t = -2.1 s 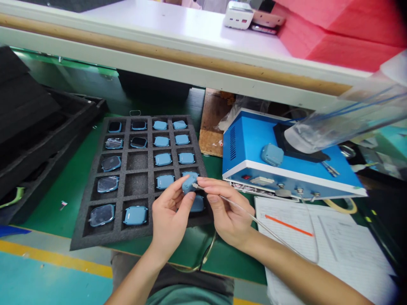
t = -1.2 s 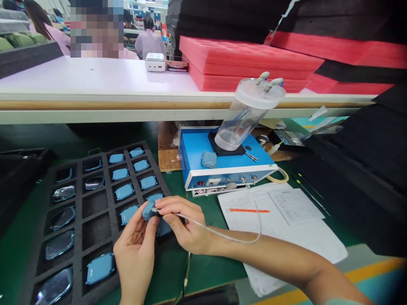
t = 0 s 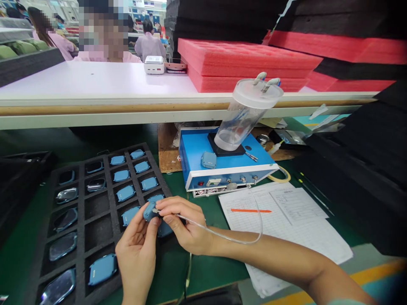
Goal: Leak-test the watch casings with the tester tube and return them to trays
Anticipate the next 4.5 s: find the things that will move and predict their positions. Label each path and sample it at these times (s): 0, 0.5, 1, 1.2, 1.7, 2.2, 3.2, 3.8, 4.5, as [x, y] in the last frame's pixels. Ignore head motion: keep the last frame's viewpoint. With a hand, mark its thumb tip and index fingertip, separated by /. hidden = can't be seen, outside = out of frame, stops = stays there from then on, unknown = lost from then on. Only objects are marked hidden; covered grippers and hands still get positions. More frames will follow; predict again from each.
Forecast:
blue watch casing: [150, 211] [150, 211] [150, 211] [149, 212] [145, 191] [150, 209] [157, 242] [156, 241] [148, 243]
blue watch casing: [209, 160] [209, 160] [209, 160] [209, 160] [209, 160] [202, 150] [187, 235] [180, 232] [170, 235]
clear tester tube with nozzle: [230, 239] [231, 240] [232, 241] [234, 244] [230, 249] [227, 252] [289, 304] [253, 280] [242, 271]
left hand: [158, 215]/[149, 204] [159, 215]/[149, 204] [158, 215]/[150, 204] [157, 216]/[149, 205] [172, 183]/[159, 179] [217, 161]/[203, 154] [188, 233]/[182, 219] [181, 230]/[178, 219] [171, 230]/[171, 219]
right hand: [165, 217]/[158, 219] [164, 218]/[157, 220] [165, 220]/[156, 221] [163, 222]/[154, 223] [194, 234]/[186, 229] [204, 219]/[201, 215] [202, 234]/[197, 225] [190, 231]/[185, 220] [173, 236]/[168, 221]

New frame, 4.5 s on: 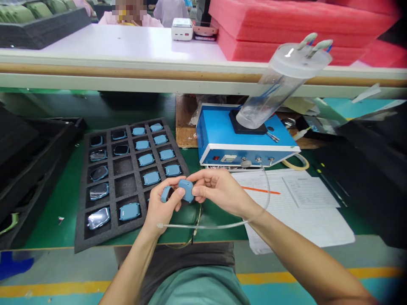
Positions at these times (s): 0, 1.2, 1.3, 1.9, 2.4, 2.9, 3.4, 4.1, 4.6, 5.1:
blue watch casing: [166, 194] [158, 195] [157, 195] [160, 197] [160, 197] [161, 197] [161, 195] stops
blue watch casing: [186, 190] [178, 180] [176, 179] [176, 178] stops
clear tester tube with nozzle: [245, 222] [289, 249] [279, 226] [244, 200] [243, 197] [241, 194] [243, 193] [248, 189] stops
left hand: [186, 187]/[185, 180] [177, 183]/[173, 177] [176, 182]/[172, 177] [177, 182]/[172, 178] [179, 182]/[174, 179] [179, 182]/[174, 178] [177, 182]/[172, 177] [176, 180]/[168, 174] stops
right hand: [188, 190]/[184, 181] [227, 266]/[216, 273] [224, 214]/[217, 218] [192, 181]/[185, 180] [193, 180]/[186, 180] [193, 179]/[186, 178] [192, 178]/[184, 178] [191, 174]/[184, 175] stops

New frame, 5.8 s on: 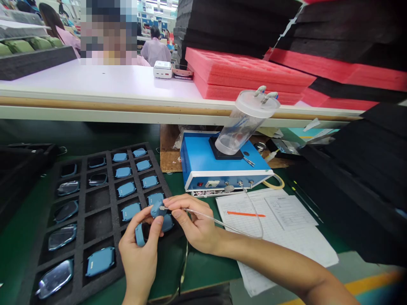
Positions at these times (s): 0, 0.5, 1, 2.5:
blue watch casing: [141, 235] [141, 234] [128, 248] outside
blue watch casing: [158, 210] [159, 210] [152, 223] outside
clear tester tube with nozzle: [234, 230] [234, 229] [226, 259] outside
left hand: [160, 215]/[151, 208] [160, 217]/[150, 208] [151, 228]/[146, 216] outside
right hand: [174, 211]/[168, 212] [174, 211]/[167, 212] [163, 228]/[159, 208] outside/[160, 292]

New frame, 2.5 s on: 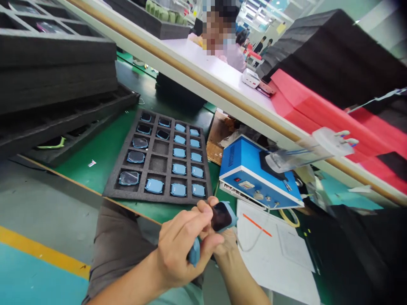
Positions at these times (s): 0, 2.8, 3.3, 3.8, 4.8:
clear tester tube with nozzle: [249, 250] hidden hidden [276, 229] [264, 216]

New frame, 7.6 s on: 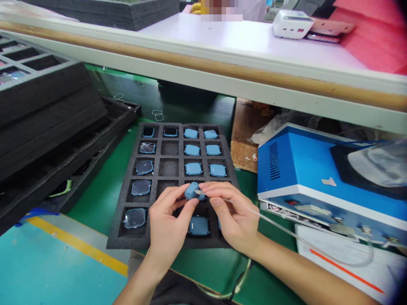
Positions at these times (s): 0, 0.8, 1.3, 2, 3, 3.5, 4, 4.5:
clear tester tube with nozzle: [304, 241] [304, 242] [320, 243] [308, 230] [318, 241] [319, 239] [303, 228] [304, 227]
blue watch casing: [193, 191] [193, 192] [193, 189] [187, 184] [191, 188] [192, 188] [188, 183] [189, 183]
left hand: [196, 198]/[195, 187] [196, 199]/[196, 186] [197, 197]/[194, 186] [197, 193]/[185, 178] [198, 197]/[191, 185] [198, 197]/[190, 185] [196, 190]/[182, 178] [198, 191]/[183, 178]
right hand: [214, 196]/[206, 198] [213, 196]/[205, 198] [212, 194]/[205, 196] [213, 188]/[206, 190] [211, 194]/[204, 194] [212, 193]/[205, 194] [211, 188]/[204, 190] [211, 188]/[206, 190]

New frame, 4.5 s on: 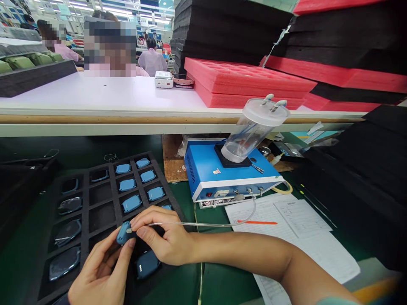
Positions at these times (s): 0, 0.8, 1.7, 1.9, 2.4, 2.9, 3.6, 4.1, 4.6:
clear tester tube with nozzle: [210, 225] [209, 225] [214, 231] [214, 232] [213, 231] [220, 222] [223, 235] [218, 248] [211, 247]
blue watch casing: [124, 233] [125, 233] [121, 249] [105, 262] [90, 267] [103, 271] [103, 271] hidden hidden
blue watch casing: [99, 175] [99, 175] [99, 175] [99, 175] [99, 175] [99, 175] [115, 204] [136, 231] [138, 233]
left hand: [132, 238]/[119, 229] [133, 238]/[120, 229] [119, 259]/[126, 257] [115, 261]/[103, 267] [97, 261]/[116, 245] [52, 297]/[43, 268] [109, 212]/[110, 204] [136, 245]/[129, 238] [138, 245]/[132, 237]
right hand: [136, 231]/[133, 235] [136, 230]/[133, 234] [155, 210]/[148, 215] [151, 212]/[148, 216] [150, 216]/[147, 220] [148, 214]/[148, 213] [158, 211]/[151, 214] [149, 235]/[140, 240] [149, 234]/[138, 241]

